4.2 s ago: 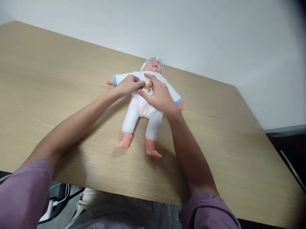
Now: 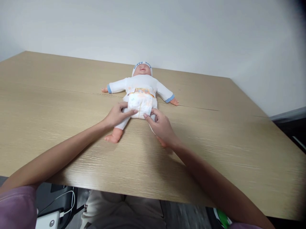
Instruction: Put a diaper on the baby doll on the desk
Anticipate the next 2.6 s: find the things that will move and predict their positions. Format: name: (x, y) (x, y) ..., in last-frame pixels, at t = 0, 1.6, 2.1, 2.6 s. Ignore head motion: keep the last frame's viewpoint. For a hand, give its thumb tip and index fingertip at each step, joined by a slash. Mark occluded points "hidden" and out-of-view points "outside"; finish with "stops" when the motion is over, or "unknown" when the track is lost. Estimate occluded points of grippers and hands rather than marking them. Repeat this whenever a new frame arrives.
baby doll in white outfit: (142, 93) (142, 94) outside outside
white disposable diaper: (141, 104) (142, 104) outside outside
left hand: (139, 111)/(134, 113) (128, 90)/(119, 91) (120, 225)/(110, 203) outside
right hand: (145, 114)/(146, 117) (156, 91)/(161, 93) (194, 171)/(186, 156) (146, 210)/(139, 193)

